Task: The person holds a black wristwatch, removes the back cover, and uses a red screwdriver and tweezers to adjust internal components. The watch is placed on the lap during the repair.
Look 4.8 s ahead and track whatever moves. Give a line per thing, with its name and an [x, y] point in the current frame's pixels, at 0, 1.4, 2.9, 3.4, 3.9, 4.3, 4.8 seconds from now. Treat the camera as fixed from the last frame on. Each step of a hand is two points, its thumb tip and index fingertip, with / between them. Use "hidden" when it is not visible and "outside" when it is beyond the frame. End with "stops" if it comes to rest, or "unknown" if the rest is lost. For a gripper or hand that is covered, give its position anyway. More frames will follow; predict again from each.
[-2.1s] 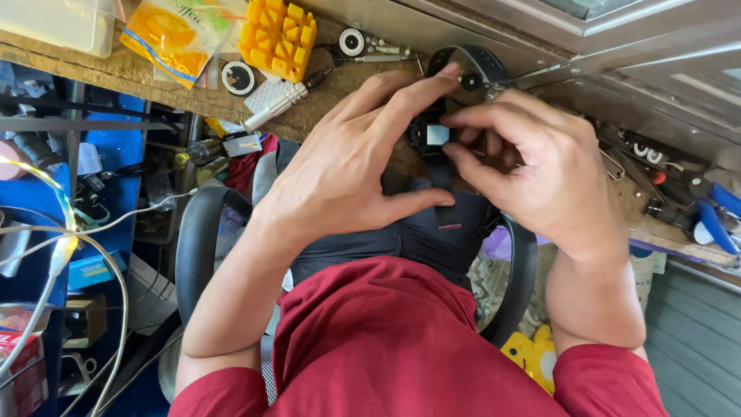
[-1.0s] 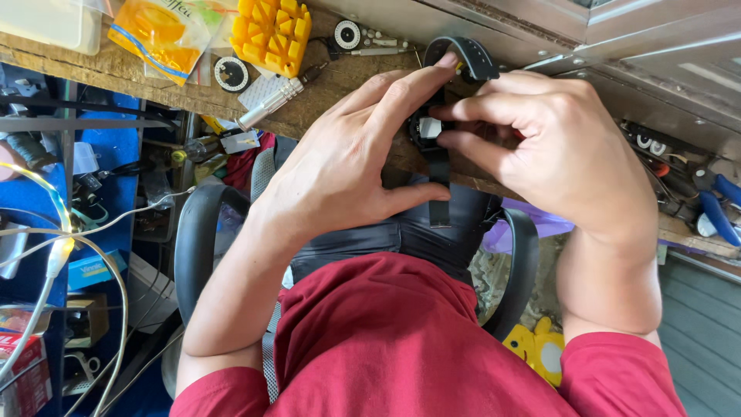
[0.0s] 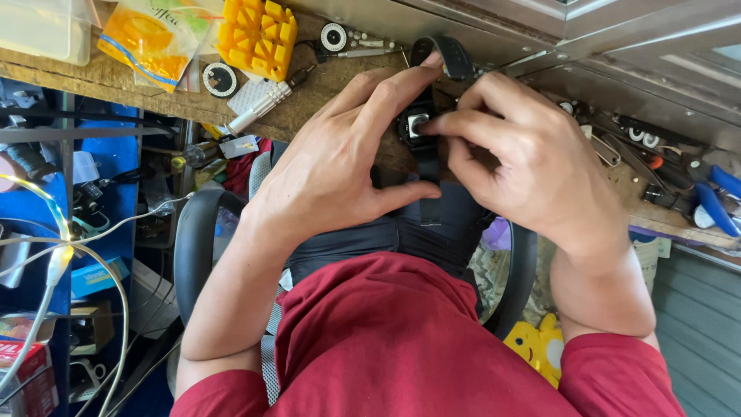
tiny pink connector strip: hidden [483, 121] [463, 125] hidden hidden hidden hidden
left hand: [441, 197]/[433, 68] [452, 195]/[437, 67] [448, 195]/[431, 69] [445, 192]/[429, 69] [446, 196]/[428, 68] [443, 196]/[429, 67] [450, 193]/[434, 90]
right hand: [456, 132]/[430, 126] [519, 135]/[508, 129] [486, 119]/[485, 115] [431, 131]/[433, 122] [426, 124]/[430, 105] [425, 134]/[425, 112] [449, 127]/[432, 111]

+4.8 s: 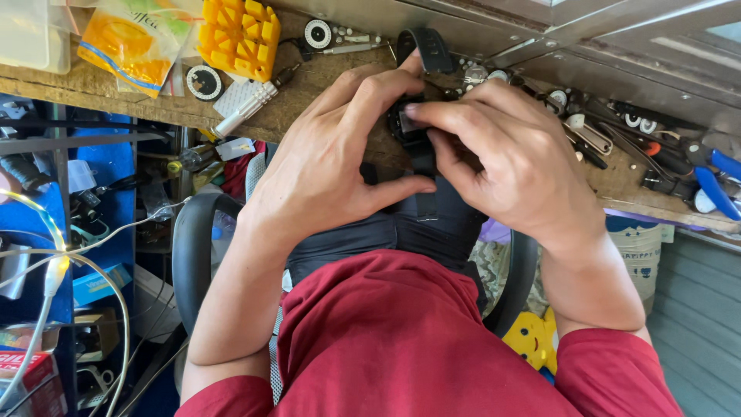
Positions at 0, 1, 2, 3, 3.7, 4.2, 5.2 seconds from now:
left hand: [441, 188]/[419, 83] [443, 181]/[411, 133] [434, 188]/[397, 112] [431, 189]/[399, 106] [431, 185]/[401, 102] [440, 183]/[404, 101] [441, 180]/[410, 95]
right hand: [437, 121]/[418, 105] [465, 109]/[475, 108] [420, 124]/[429, 119] [412, 127]/[425, 123] [412, 131]/[423, 114] [423, 125]/[427, 117] [430, 121]/[451, 89]

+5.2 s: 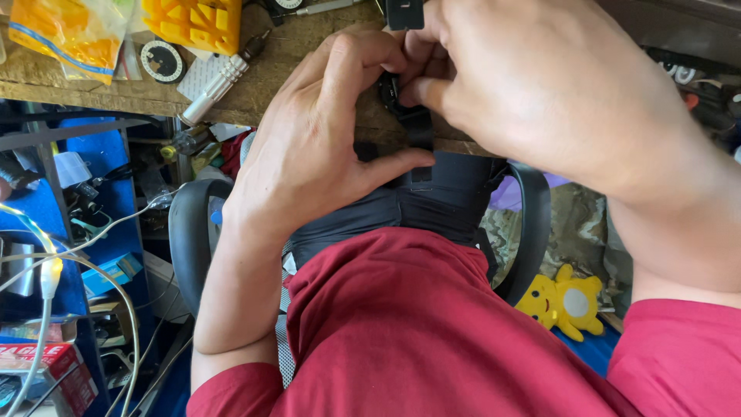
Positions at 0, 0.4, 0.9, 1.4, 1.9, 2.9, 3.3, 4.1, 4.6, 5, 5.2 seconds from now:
right hand: [422, 90]/[445, 49] [429, 84]/[431, 68] [413, 106]/[421, 90] [410, 111]/[420, 92] [409, 104]/[428, 80] [430, 96]/[448, 82] [460, 91]/[422, 82] [442, 97]/[413, 92] [482, 78]/[470, 71] [475, 101]/[482, 96] [474, 103]/[481, 96]

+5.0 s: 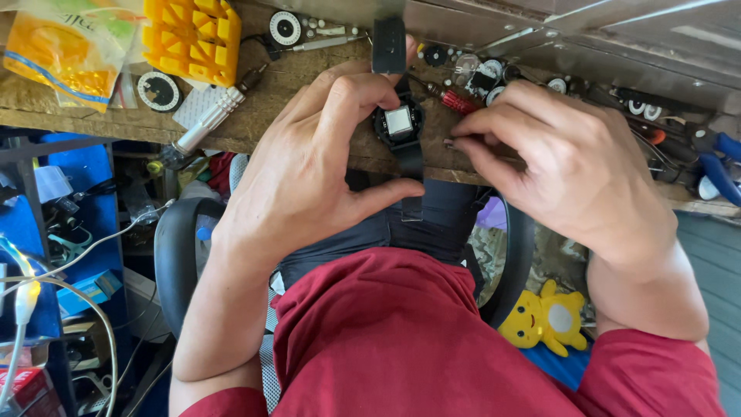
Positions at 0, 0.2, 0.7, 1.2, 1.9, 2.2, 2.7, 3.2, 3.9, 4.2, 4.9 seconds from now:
left hand: [427, 191]/[385, 105] [427, 191]/[386, 104] [422, 189]/[396, 132] [424, 194]/[395, 103] [418, 196]/[371, 70] [417, 199]/[369, 70] [414, 197]/[372, 71] [419, 199]/[375, 74] [425, 198]/[378, 72] [426, 198]/[381, 78] [427, 197]/[386, 76]
right hand: [464, 135]/[470, 131] [463, 138]/[470, 131] [456, 141]/[466, 132] [443, 144]/[456, 126] [398, 105]/[412, 103] [392, 110]/[413, 103] [396, 116]/[410, 111] [428, 104]/[408, 105] [454, 101]/[427, 99] [443, 126]/[414, 126] [404, 134]/[417, 123]

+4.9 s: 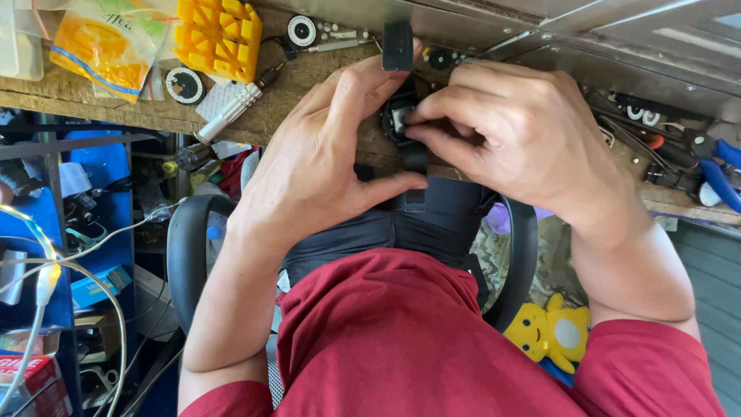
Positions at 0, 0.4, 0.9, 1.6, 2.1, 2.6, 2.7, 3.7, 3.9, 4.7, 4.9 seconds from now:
black wristwatch: [404, 120] [402, 121] [405, 121] [404, 120] [405, 120] [403, 122] [403, 121] [416, 111] [418, 112] [440, 112] [428, 108]
small square watch display panel: [401, 118] [398, 119] [400, 119] [403, 119] [405, 118] [402, 121] [402, 121] [417, 110] [419, 111] [440, 111] [427, 106]
left hand: [429, 188]/[392, 70] [428, 188]/[393, 65] [430, 186]/[397, 61] [428, 189]/[398, 67] [429, 186]/[396, 69] [425, 190]/[402, 60] [425, 189]/[402, 58] [439, 176]/[415, 69] [440, 178]/[415, 72] [449, 170]/[422, 65] [435, 162]/[416, 81]
right hand: [407, 127]/[420, 116] [407, 122]/[424, 119] [409, 130]/[426, 109] [422, 118]/[424, 113] [423, 118]/[427, 110] [428, 118]/[417, 109] [428, 118]/[416, 108] [566, 139]/[570, 130] [620, 132]/[624, 121] [663, 151]/[671, 144] [653, 142]/[662, 135]

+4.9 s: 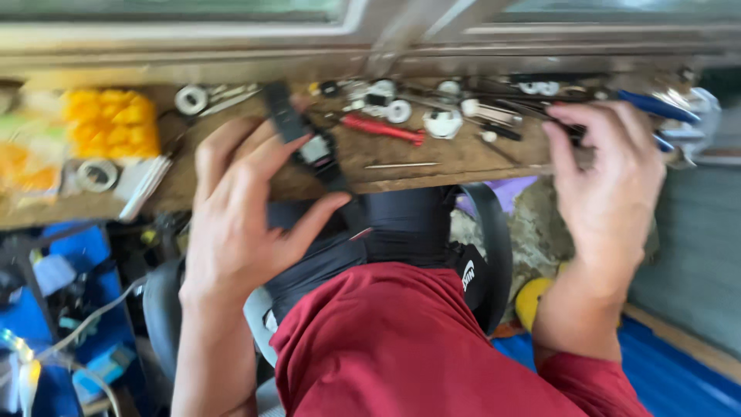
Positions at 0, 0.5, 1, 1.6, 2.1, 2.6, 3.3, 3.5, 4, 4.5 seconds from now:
black wristwatch: [315, 151] [294, 163] [299, 158] [300, 154] stops
small square watch display panel: [314, 149] [295, 162] [298, 154] stops
metal tweezers: hidden [527, 116] [411, 157] [388, 143] [388, 139] [395, 143] [393, 151] [392, 153] [391, 160] [390, 160]
left hand: [341, 194]/[292, 132] [329, 201]/[293, 150] [334, 202]/[299, 161] [329, 197]/[299, 174] [332, 198]/[299, 173] [331, 199]/[300, 163] [333, 198]/[302, 166] [333, 198]/[303, 166] [334, 198]/[304, 171] [337, 197]/[306, 172]
right hand: [545, 123]/[549, 116] [565, 128]/[572, 121] [377, 167]/[393, 157] [367, 153]/[382, 139] [364, 151]/[375, 136] [370, 147]/[386, 140] [367, 152]/[380, 145] [368, 154]/[381, 146] [368, 158]/[380, 153] [367, 160]/[380, 153]

